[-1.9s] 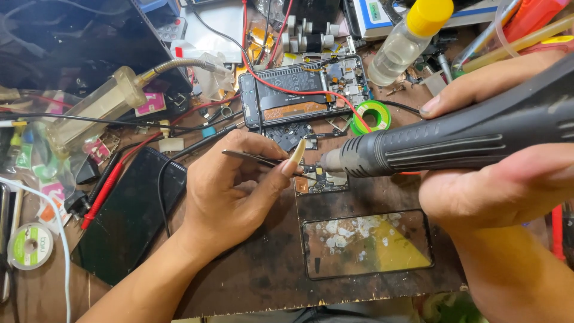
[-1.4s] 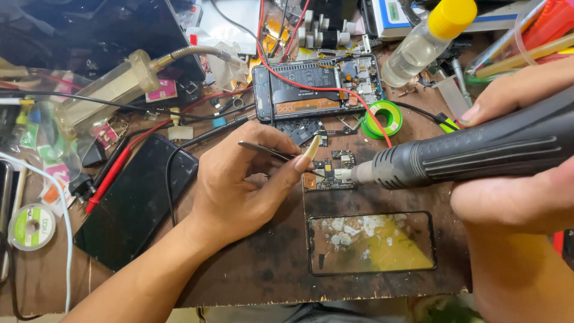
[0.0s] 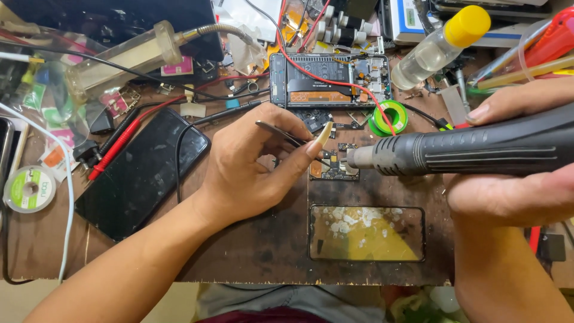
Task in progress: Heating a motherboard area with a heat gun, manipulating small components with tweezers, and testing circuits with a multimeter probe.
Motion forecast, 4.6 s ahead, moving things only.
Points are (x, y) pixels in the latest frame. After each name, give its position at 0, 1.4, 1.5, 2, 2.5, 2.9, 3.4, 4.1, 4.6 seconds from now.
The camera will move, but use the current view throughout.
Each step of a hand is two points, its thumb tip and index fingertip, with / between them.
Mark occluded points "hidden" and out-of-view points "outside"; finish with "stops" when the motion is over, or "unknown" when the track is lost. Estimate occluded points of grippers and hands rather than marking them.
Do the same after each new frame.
black heat gun: (471, 150) (476, 158) (480, 159) (484, 156) (484, 153) (479, 153) (478, 154) (485, 151) (484, 151)
metal tweezers: (291, 141) (270, 133) (271, 132) (296, 152) (301, 151) (302, 152) (297, 150) (304, 153) (305, 154)
left hand: (317, 142)/(304, 138) (292, 127)/(279, 128) (291, 129)/(280, 131) (323, 154)/(309, 157) (328, 155)/(315, 153) (329, 158)/(316, 153) (320, 152)/(308, 153) (329, 158)/(317, 152) (330, 161)/(316, 155)
right hand: outside/(489, 131) outside/(480, 134) outside/(480, 151) outside/(489, 148) outside/(530, 139) (573, 166)/(527, 140) outside/(499, 139) (573, 167)/(533, 148) (568, 172)/(533, 149)

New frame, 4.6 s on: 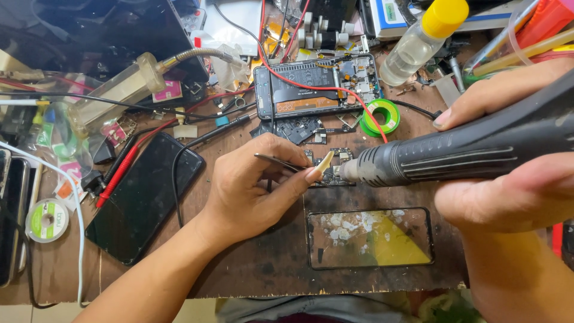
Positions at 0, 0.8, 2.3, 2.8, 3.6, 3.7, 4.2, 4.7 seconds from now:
right hand: (547, 169)/(513, 145) (555, 158)/(488, 130) (554, 162)/(491, 129) (562, 160)/(464, 145) (556, 164)/(479, 138) (550, 157)/(478, 140) (543, 167)/(494, 141) (548, 165)/(481, 142)

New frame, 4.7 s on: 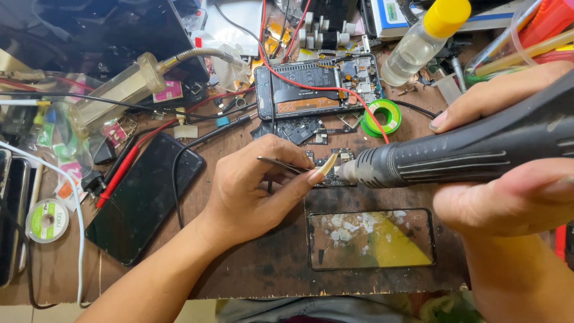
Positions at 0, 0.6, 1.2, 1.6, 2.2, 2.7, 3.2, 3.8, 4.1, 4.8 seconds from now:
right hand: (552, 165)/(484, 142) (564, 153)/(460, 146) (558, 164)/(466, 148) (550, 166)/(494, 137) (561, 164)/(465, 151) (556, 172)/(486, 139) (570, 151)/(457, 143) (551, 159)/(481, 135) (566, 155)/(459, 148) (541, 179)/(504, 149)

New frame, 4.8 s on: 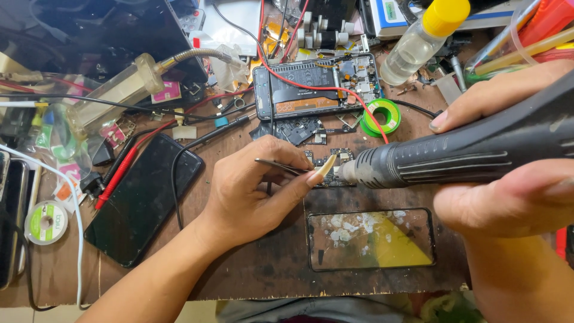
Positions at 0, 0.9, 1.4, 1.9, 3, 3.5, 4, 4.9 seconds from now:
black heat gun: (458, 154) (457, 154) (456, 154) (457, 153) (457, 154) (457, 154) (456, 153) (478, 141)
metal tweezers: (291, 169) (291, 169) (290, 169) (290, 168) (291, 168) (290, 168) (290, 169) (265, 156)
left hand: (317, 174)/(303, 168) (316, 174)/(304, 169) (317, 173)/(303, 170) (316, 172)/(302, 168) (317, 173)/(303, 169) (317, 173)/(303, 169) (317, 174)/(303, 168) (291, 153)/(280, 151)
right hand: (541, 180)/(504, 149) (563, 155)/(457, 146) (562, 161)/(459, 150) (540, 166)/(494, 148) (535, 174)/(498, 147) (537, 169)/(488, 150) (538, 174)/(490, 147) (527, 148)/(508, 114)

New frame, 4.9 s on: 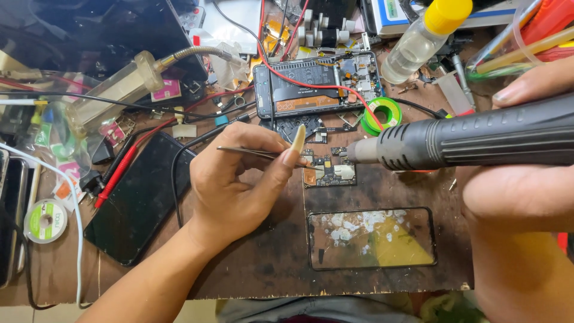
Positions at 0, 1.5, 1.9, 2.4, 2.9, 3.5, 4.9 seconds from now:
black heat gun: (480, 140) (453, 139) stops
metal tweezers: (265, 155) (282, 156) stops
left hand: (291, 152)/(280, 150) (304, 156)/(291, 153) stops
right hand: (529, 147)/(510, 113) (552, 128)/(464, 131) (544, 129)/(474, 141) unknown

